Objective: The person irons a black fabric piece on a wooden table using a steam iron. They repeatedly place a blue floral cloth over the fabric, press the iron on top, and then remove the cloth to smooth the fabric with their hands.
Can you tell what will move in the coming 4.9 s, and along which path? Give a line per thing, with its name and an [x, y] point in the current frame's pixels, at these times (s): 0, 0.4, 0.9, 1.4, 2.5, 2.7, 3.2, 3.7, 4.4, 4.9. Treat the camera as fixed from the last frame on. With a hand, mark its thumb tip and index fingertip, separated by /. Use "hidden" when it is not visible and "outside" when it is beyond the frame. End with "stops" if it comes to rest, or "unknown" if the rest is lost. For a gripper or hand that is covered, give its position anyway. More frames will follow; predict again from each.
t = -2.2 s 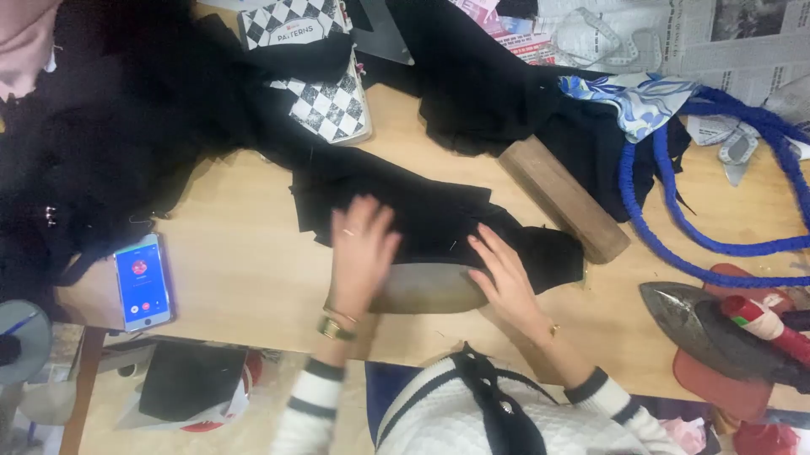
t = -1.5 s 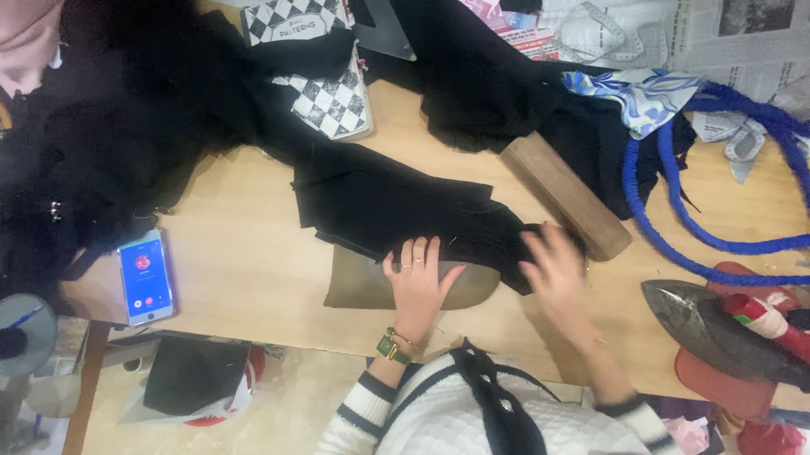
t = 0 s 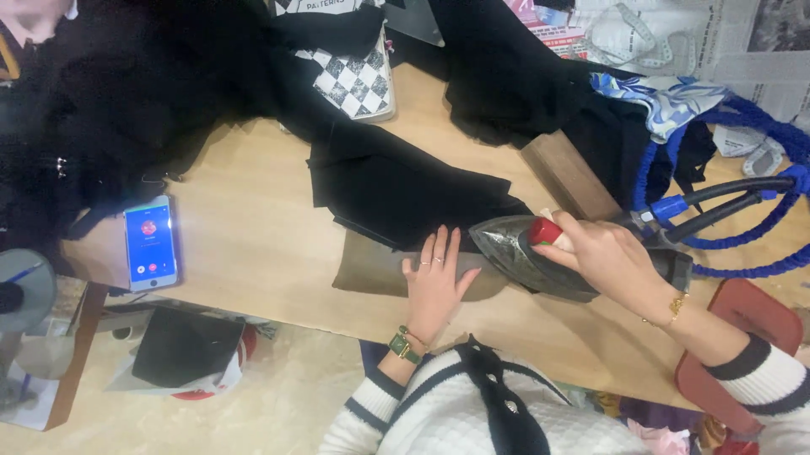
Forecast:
steam iron with red handle: [566, 255] [551, 246] [511, 246] [492, 249] [501, 247] [506, 251] [460, 259] [559, 254] [448, 268] [563, 306]
left hand: [478, 268]/[458, 231] [448, 266]/[420, 237] [436, 276]/[408, 251] [386, 277]/[363, 259] [345, 274]/[333, 256] [338, 274]/[328, 257] [354, 277]/[348, 259] [423, 278]/[406, 246] [368, 293]/[344, 270] [424, 285]/[405, 256]
right hand: [542, 251]/[555, 222] [522, 245]/[534, 220] [481, 245]/[489, 216] [458, 254]/[465, 224] [459, 256]/[472, 225] [469, 256]/[479, 226] [413, 268]/[429, 235] [535, 247]/[553, 221] [405, 271]/[417, 239] [530, 305]/[540, 274]

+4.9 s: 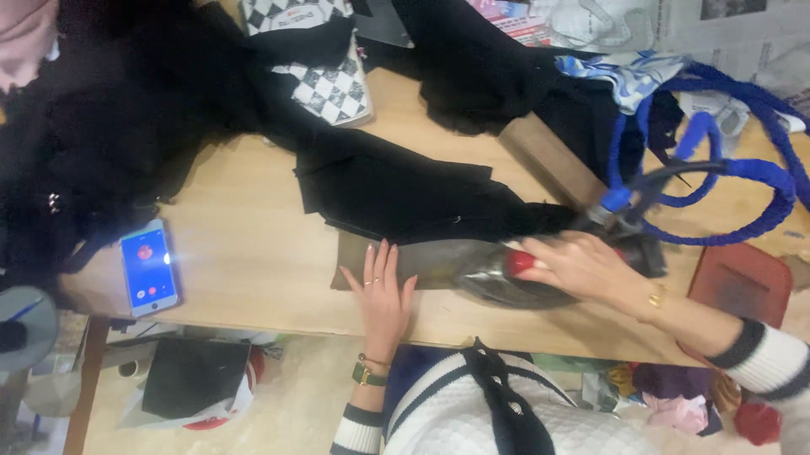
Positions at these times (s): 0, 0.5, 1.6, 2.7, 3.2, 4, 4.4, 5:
steam iron with red handle: [551, 272] [720, 303] [739, 296] stops
black fabric piece: [415, 200] [415, 200] [415, 200] [415, 200] [415, 200] [424, 191] [406, 220] [401, 277]
wooden clapper block: [557, 168] [557, 168] [533, 181] [479, 169] [585, 139] [579, 144] stops
tan pressing pad: [418, 265] [418, 265] [418, 265] [418, 265] [418, 265] [420, 262] [411, 277] [416, 189]
left hand: [418, 275]/[397, 249] [429, 266]/[409, 233] [406, 271]/[389, 241] [388, 271]/[376, 252] [381, 258]/[377, 232] [344, 222]/[354, 213] [320, 284]/[327, 271] [331, 206]/[335, 201]
right hand: [522, 280]/[528, 249] [725, 282]/[723, 268] [514, 198]/[512, 156] [456, 191]/[450, 146] [552, 145]/[558, 105] [505, 259]/[513, 228] [553, 270]/[545, 261] [528, 237]/[523, 233]

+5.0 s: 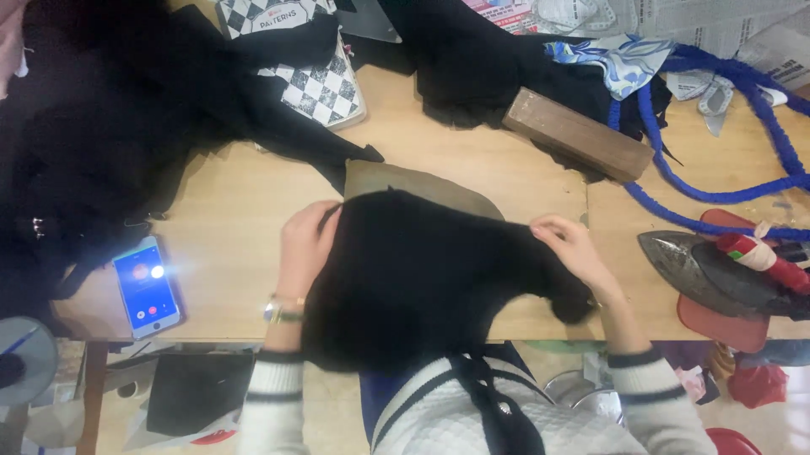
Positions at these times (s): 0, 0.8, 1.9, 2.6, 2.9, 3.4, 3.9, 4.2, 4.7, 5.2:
black fabric piece: [418, 278] [420, 259] [408, 260] stops
blue floral cloth: [615, 61] [615, 61] [615, 61] [615, 61] [613, 54] [568, 150] [521, 237] [514, 244] [528, 271] [501, 275]
tan pressing pad: [421, 187] [436, 179] stops
left hand: [337, 211]/[340, 205] [427, 219]/[419, 186] [440, 243]/[428, 201] [496, 276]/[482, 229] [490, 272]/[476, 231] [543, 240]/[529, 208] [549, 291]/[538, 271] [518, 294]/[521, 288] [522, 325]/[511, 299] [469, 316]/[473, 312]
right hand: [534, 227]/[528, 223] [490, 237]/[490, 208] [508, 227]/[503, 198] [616, 104]/[632, 75] [623, 73]/[626, 80] [601, 163]/[597, 157] [554, 274]/[542, 269] [549, 287]/[539, 279] [553, 309]/[534, 281] [514, 312]/[504, 298]

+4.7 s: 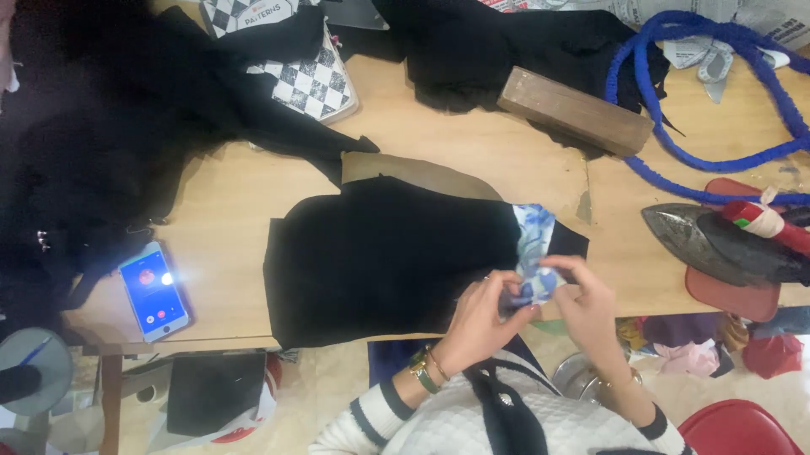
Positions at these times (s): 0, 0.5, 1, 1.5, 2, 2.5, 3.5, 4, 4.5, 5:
steam iron with red handle: [737, 243] [737, 243] [737, 243] [737, 243] [733, 243] [712, 243] [423, 171] [524, 237] [484, 220] [422, 184]
blue floral cloth: [533, 255] [505, 261] [436, 296] [447, 234] [425, 237] stops
left hand: [530, 310]/[517, 285] [477, 305]/[480, 300] [380, 254]/[380, 251] [391, 155]/[384, 145] [488, 251]/[476, 207] [399, 205]/[375, 172] [365, 317]/[337, 299] [406, 288]/[376, 262] [407, 295]/[376, 270] [399, 304]/[366, 282]
right hand: [561, 292]/[540, 265] [521, 297]/[510, 284] [523, 284]/[514, 282] [535, 220]/[542, 205] [731, 239]/[763, 211] [702, 248]/[714, 219] [361, 156]/[376, 121] [496, 239]/[498, 196] [447, 221]/[454, 180] [370, 164]/[391, 142]

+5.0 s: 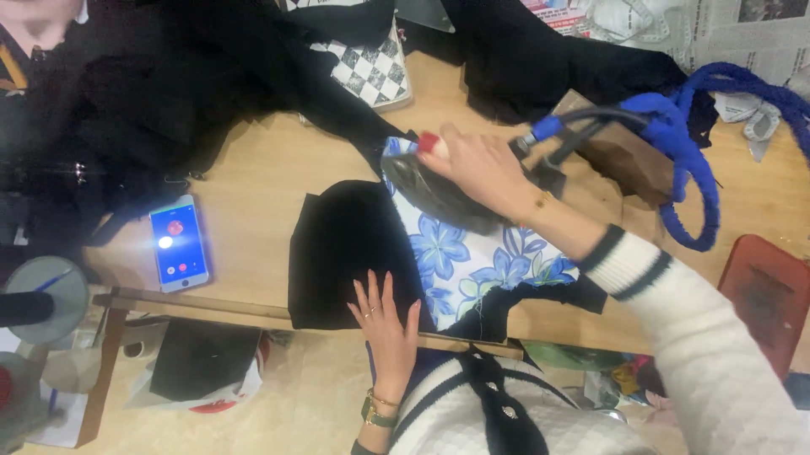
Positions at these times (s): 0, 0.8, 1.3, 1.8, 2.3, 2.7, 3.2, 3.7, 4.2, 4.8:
steam iron with red handle: [462, 186] [512, 221] [479, 195] [573, 264] [458, 172] [512, 232] [482, 192] [498, 210] [472, 189] [657, 307]
left hand: [419, 300]/[391, 272] [437, 294]/[409, 261] [433, 299]/[404, 268] [443, 292]/[420, 258] [437, 302]/[410, 271] [439, 296]/[409, 265] [445, 295]/[415, 265] [447, 297]/[417, 266] [443, 300]/[415, 271] [431, 174]/[428, 155]
right hand: [422, 155]/[444, 139] [475, 210]/[496, 182] [438, 170]/[457, 153] [540, 261]/[563, 234] [415, 142]/[433, 107] [476, 218]/[489, 182] [438, 172]/[461, 147] [455, 187]/[474, 164] [427, 166]/[444, 141] [637, 298]/[634, 279]

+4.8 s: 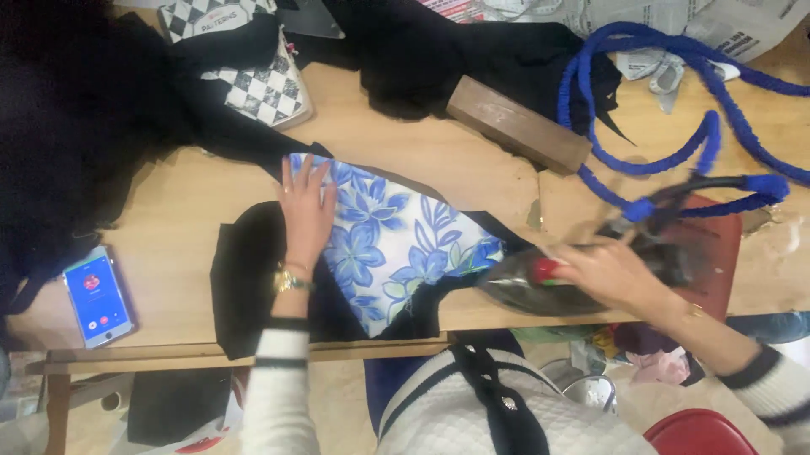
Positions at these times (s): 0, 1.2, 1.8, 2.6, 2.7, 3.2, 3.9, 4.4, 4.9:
steam iron with red handle: [580, 278] [704, 266] stops
black fabric piece: [310, 291] [310, 291] [310, 291] [310, 291] [310, 291] [382, 252] [345, 256] [351, 225] [354, 228]
wooden clapper block: [519, 125] [519, 125] [502, 138] [429, 188] [471, 178] [552, 170] stops
blue floral cloth: [390, 238] [402, 183] [389, 39] stops
left hand: [336, 186]/[330, 167] [388, 69]/[384, 76] [302, 233]/[285, 214] [298, 266]/[297, 258] [306, 260]/[306, 259] [304, 239]/[304, 251] [342, 192]/[332, 199] [377, 173]/[357, 151] [412, 240]/[403, 201]
right hand: [557, 273]/[555, 253] [589, 177]/[596, 154] [490, 161]/[492, 115] [417, 209]/[419, 165] [459, 196]/[463, 153] [538, 187]/[545, 145] [487, 234]/[495, 214] [479, 186]/[482, 162] [469, 230]/[469, 200]

